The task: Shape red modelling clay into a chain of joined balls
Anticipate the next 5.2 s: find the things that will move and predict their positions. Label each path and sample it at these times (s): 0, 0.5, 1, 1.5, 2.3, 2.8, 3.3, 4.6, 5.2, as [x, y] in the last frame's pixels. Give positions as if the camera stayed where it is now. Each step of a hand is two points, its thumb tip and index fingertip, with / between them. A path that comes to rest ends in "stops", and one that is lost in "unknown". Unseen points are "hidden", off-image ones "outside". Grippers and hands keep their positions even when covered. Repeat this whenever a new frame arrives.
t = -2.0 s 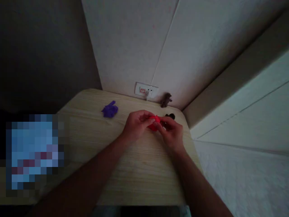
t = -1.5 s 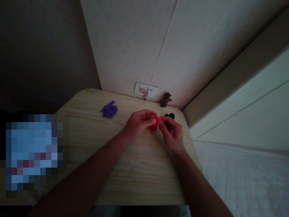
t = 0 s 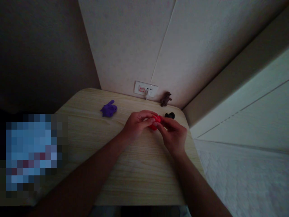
left hand: [158, 120]/[159, 121] [159, 119]/[155, 117] [162, 120]/[159, 117] [163, 125]/[161, 126] [159, 121]/[159, 120] [159, 120]/[157, 113] [160, 123]/[160, 117] [157, 119]/[158, 118] [161, 120]/[157, 114]
right hand: [154, 124]/[156, 118] [157, 119]/[157, 118] [160, 119]/[159, 116] [159, 119]/[159, 123] [155, 125]/[157, 116] [159, 120]/[155, 123] [159, 121]/[156, 122] [159, 119]/[156, 119] [157, 120]/[158, 119]

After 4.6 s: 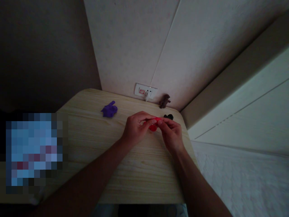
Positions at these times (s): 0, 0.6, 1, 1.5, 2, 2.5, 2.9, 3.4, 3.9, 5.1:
red clay lump: [156, 120] [156, 117] [155, 120] [154, 119] [155, 121] [154, 121] [154, 120] [154, 121] [154, 119] [135, 109]
left hand: [157, 120]/[157, 119] [160, 121]/[157, 115] [158, 119]/[157, 121] [155, 117]/[154, 117] [157, 119]/[156, 121] [157, 117]/[156, 119] [157, 117]/[156, 119] [159, 121]/[157, 123] [159, 117]/[155, 119] [138, 107]/[138, 108]
right hand: [158, 121]/[156, 120] [157, 121]/[158, 120] [156, 122]/[157, 122] [153, 124]/[156, 116] [156, 123]/[154, 120] [158, 121]/[158, 121] [159, 119]/[158, 118] [155, 124]/[155, 122] [157, 120]/[157, 121] [177, 113]/[174, 127]

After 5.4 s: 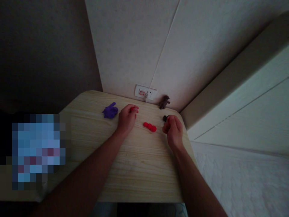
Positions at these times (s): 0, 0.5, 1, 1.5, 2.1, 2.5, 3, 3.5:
right hand: [171, 114]/[169, 122] [169, 116]/[163, 114] [170, 114]/[165, 119] [168, 115]/[166, 115] [166, 114]/[164, 119] [164, 117]/[162, 114] [171, 115]/[168, 120] [167, 119]/[167, 116]

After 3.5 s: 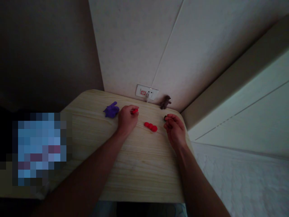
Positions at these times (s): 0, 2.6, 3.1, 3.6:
red clay lump: [135, 111] [145, 104] stops
small red clay piece: [169, 119] hidden hidden [195, 89]
left hand: [137, 113]/[139, 109] [193, 60]/[221, 60] unknown
right hand: [168, 119]/[169, 116] [236, 57]/[205, 9] unknown

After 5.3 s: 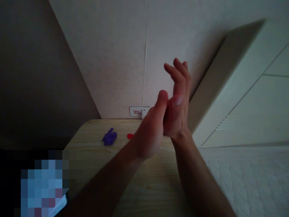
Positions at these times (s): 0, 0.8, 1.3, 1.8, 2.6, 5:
right hand: [176, 102]/[162, 66] [169, 104]/[156, 63] [116, 130]/[128, 79] [160, 99]/[151, 64] [163, 93]/[154, 64] [111, 157]/[109, 82]

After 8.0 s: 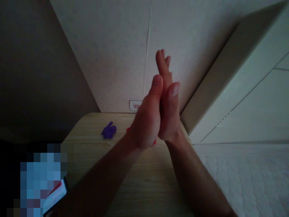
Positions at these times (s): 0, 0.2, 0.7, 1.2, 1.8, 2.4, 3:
small red clay piece: hidden hidden hidden hidden [163, 88] [152, 83] [155, 80]
left hand: [160, 72]/[183, 59] [151, 62]/[175, 62] [119, 60]/[151, 66] unknown
right hand: [173, 88]/[154, 48] [162, 87]/[154, 58] [114, 114]/[115, 59] [194, 75]/[170, 58] [184, 76]/[164, 66] [152, 86]/[145, 76] [154, 83]/[147, 72]

